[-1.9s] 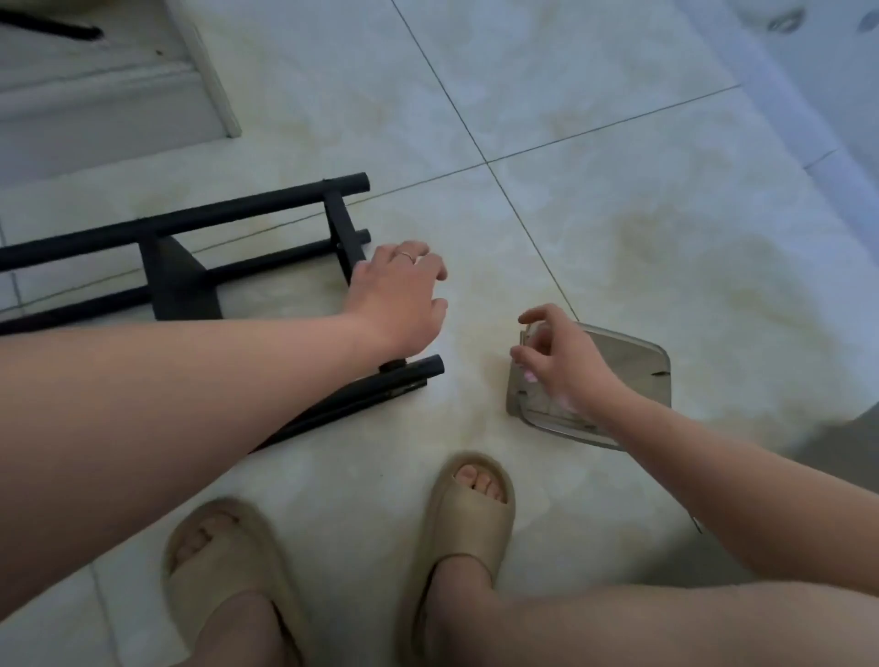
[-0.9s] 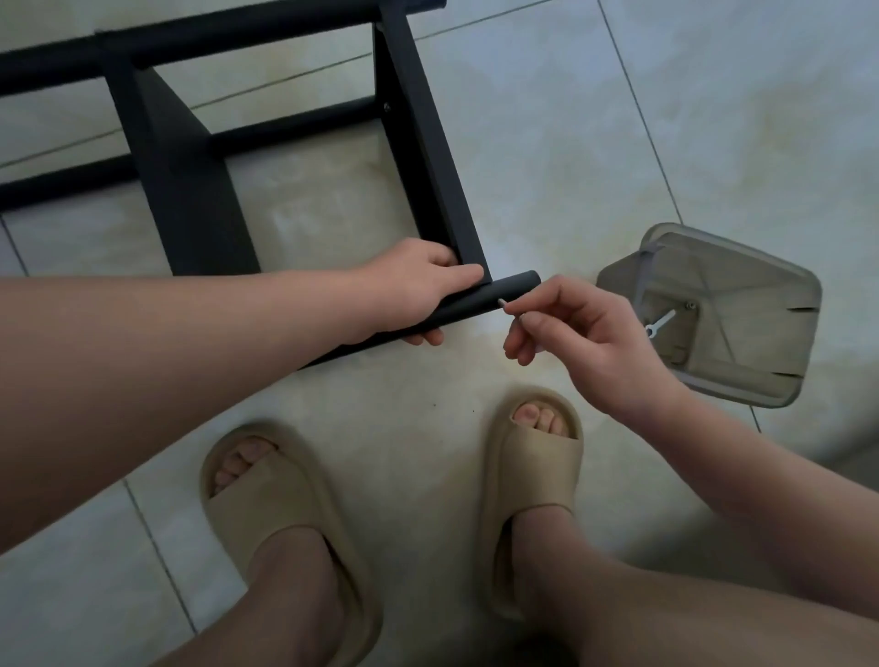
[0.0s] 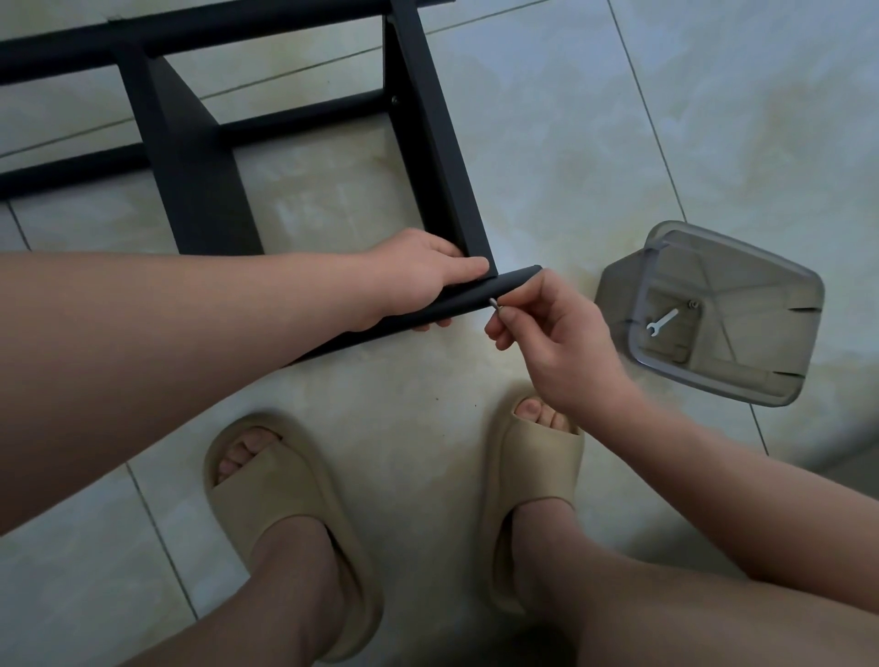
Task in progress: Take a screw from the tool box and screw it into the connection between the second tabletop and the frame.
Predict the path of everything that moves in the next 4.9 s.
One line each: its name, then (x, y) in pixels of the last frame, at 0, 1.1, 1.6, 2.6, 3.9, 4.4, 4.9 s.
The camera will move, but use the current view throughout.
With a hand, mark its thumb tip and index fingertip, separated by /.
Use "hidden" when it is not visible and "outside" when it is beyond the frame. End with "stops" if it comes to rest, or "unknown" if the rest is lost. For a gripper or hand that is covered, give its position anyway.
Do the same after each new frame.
black metal shelf table frame: (199, 186) (200, 183) (200, 184) (200, 179) (200, 179) (188, 170) (192, 184)
left hand: (492, 262)/(479, 291) (491, 262)/(472, 292) (491, 265)/(473, 294) (491, 259)/(472, 298) (485, 258)/(478, 301) (482, 259)/(474, 305) (467, 231)/(436, 255)
right hand: (510, 313)/(506, 313) (508, 314)/(509, 315) (509, 312)/(508, 314) (505, 304)/(507, 309) (495, 298)/(505, 285) (485, 296)/(493, 282) (501, 311)/(505, 268)

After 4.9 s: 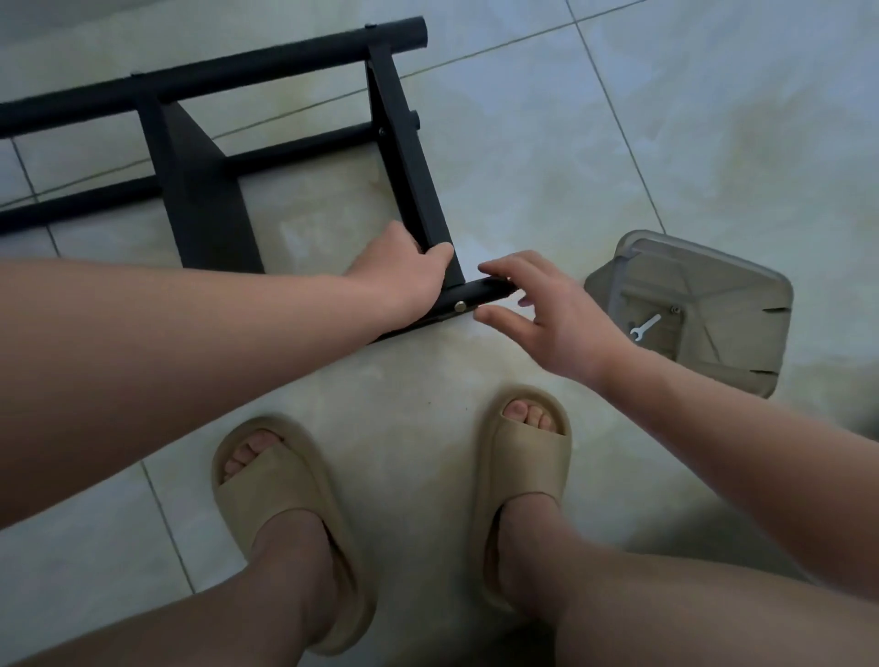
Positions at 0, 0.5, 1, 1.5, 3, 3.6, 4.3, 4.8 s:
black metal shelf table frame: (206, 209) (213, 229) stops
small metal nut: (674, 311) (674, 311) hidden hidden (436, 258) (438, 272) (445, 290) hidden
left hand: (444, 242)/(418, 264) (624, 363)/(637, 318) (600, 345)/(609, 350) (601, 348)/(614, 348) (421, 245)/(457, 239) (411, 274)/(438, 271) (429, 296)/(442, 292) (412, 288)/(428, 296)
right hand: (477, 313)/(482, 275) (722, 351)/(712, 318) (681, 315)/(671, 322) (673, 327)/(668, 322) (497, 232)/(483, 206) (443, 316)/(412, 186) (437, 321)/(404, 197) (422, 319)/(399, 204)

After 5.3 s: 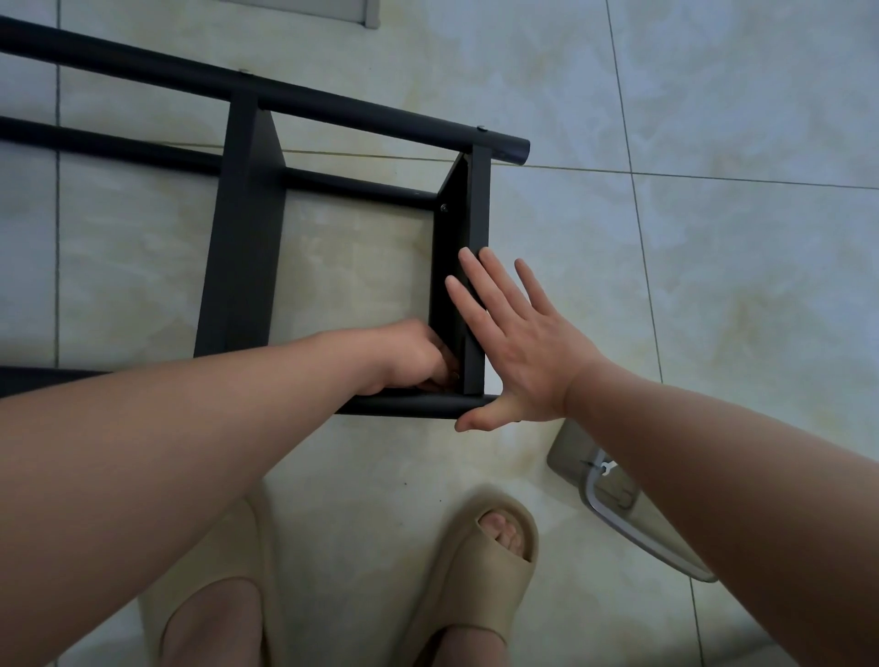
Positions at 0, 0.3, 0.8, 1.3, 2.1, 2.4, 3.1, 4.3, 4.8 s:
left hand: (444, 381)/(457, 384) (451, 382)/(448, 385) (453, 384)/(455, 385) (457, 385)/(466, 386) (456, 386)/(463, 388) (455, 387)/(461, 388) stops

